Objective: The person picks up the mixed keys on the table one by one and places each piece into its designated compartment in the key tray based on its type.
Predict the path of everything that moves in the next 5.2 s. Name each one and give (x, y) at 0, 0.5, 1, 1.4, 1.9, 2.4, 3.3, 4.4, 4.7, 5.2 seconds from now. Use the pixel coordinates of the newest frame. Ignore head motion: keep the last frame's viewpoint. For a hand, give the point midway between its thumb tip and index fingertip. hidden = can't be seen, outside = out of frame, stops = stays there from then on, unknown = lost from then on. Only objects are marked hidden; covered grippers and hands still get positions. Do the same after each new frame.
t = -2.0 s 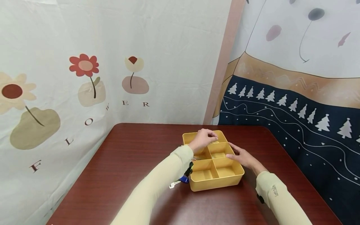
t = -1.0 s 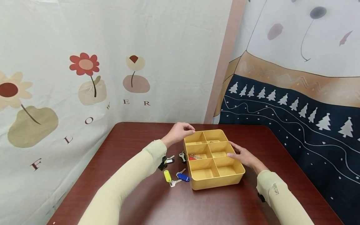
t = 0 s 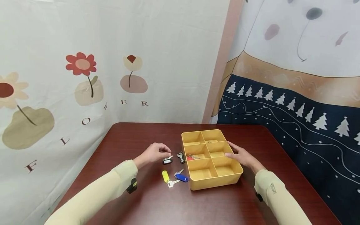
key with yellow tag: (168, 180) (168, 180) (168, 181) (168, 182) (169, 180) (168, 164) (183, 148) (210, 136) (214, 140) (219, 144)
left hand: (165, 155) (162, 171) (162, 180) (162, 183) (162, 179) (163, 162) (179, 144) (207, 132) (212, 135) (216, 140)

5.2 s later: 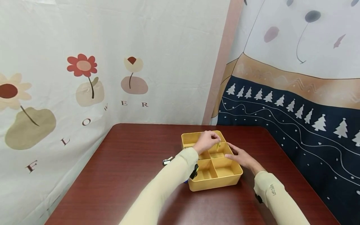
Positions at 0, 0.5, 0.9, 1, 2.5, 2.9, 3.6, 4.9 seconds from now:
left hand: (216, 141) (214, 139) (212, 137) (210, 136) (180, 139) (174, 150) (172, 168) (172, 179)

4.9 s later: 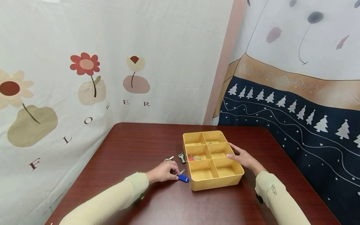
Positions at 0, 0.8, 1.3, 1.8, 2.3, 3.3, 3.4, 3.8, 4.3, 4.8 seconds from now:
key with blue tag: (183, 178) (177, 172) (177, 156) (187, 149) (203, 149) (228, 164) (228, 169) (233, 174) stops
left hand: (173, 179) (174, 168) (173, 151) (184, 144) (201, 145) (227, 160) (228, 161) (226, 159) (214, 147) (198, 140)

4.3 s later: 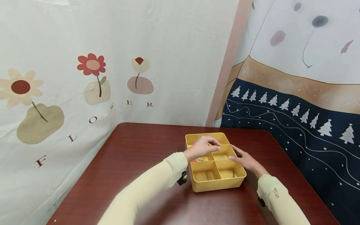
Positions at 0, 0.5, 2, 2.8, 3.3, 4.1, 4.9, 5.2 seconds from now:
key with black tag and white label: (171, 162) (171, 162) (171, 162) (171, 161) (170, 163) (173, 151) (186, 148) (194, 152)
left hand: (216, 148) (200, 141) (167, 152) (163, 160) (162, 162) (168, 147) (182, 144) (191, 148)

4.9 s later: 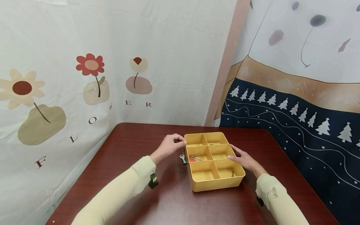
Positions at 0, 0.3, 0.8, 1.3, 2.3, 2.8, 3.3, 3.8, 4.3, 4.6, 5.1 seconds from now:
key with black tag and white label: (185, 148) (192, 152) (201, 158) (206, 166) (196, 179) stops
left hand: (181, 144) (189, 147) (200, 154) (205, 160) (189, 145) (180, 144) (179, 147) (179, 151) (179, 154) (179, 153) (179, 149)

